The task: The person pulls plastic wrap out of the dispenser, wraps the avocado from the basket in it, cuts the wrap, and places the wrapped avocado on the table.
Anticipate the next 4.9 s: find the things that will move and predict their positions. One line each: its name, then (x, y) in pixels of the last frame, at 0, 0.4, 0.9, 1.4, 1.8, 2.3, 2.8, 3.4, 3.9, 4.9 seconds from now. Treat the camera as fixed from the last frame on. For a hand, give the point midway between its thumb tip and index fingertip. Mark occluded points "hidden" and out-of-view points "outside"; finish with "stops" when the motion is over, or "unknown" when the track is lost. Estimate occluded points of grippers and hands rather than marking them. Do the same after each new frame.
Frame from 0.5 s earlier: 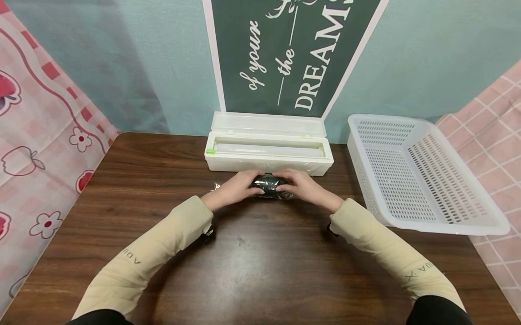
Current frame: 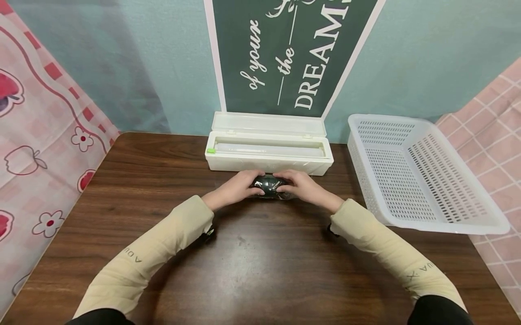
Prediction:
left hand: (270, 184) (271, 186) (270, 186) (271, 187) (271, 186) (267, 180) (256, 168) (243, 153) (229, 143) (223, 149)
right hand: (280, 183) (280, 185) (281, 187) (281, 187) (281, 185) (279, 178) (272, 167) (262, 153) (252, 146) (238, 149)

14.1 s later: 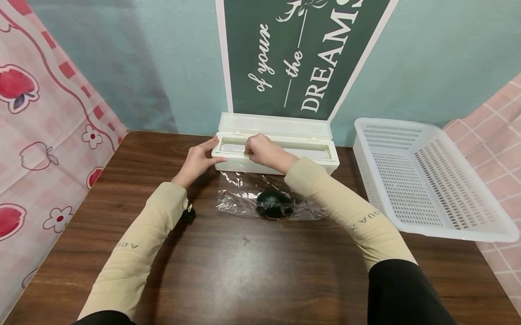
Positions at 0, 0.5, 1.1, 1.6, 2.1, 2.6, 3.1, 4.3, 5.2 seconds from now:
small green cutter slider: (247, 153) (250, 155) (254, 156) (258, 157) (262, 157) (265, 154) (268, 154) (276, 156) (281, 155)
right hand: (253, 154) (256, 156) (262, 158) (266, 159) (270, 159) (274, 156) (276, 155) (283, 157) (288, 157)

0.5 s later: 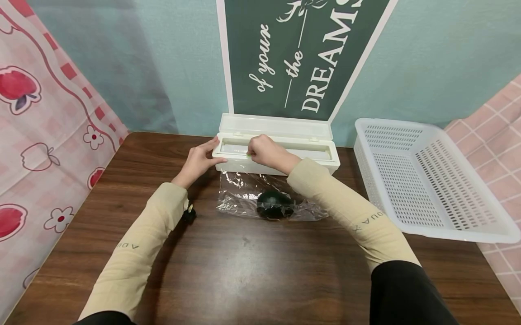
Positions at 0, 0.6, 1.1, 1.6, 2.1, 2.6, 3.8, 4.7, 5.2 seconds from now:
small green cutter slider: (250, 154) (254, 156) (259, 156) (262, 156) (266, 154) (268, 154) (277, 155) (281, 155) (288, 157)
right hand: (257, 156) (262, 157) (267, 159) (271, 159) (274, 156) (277, 155) (284, 157) (289, 157) (294, 158)

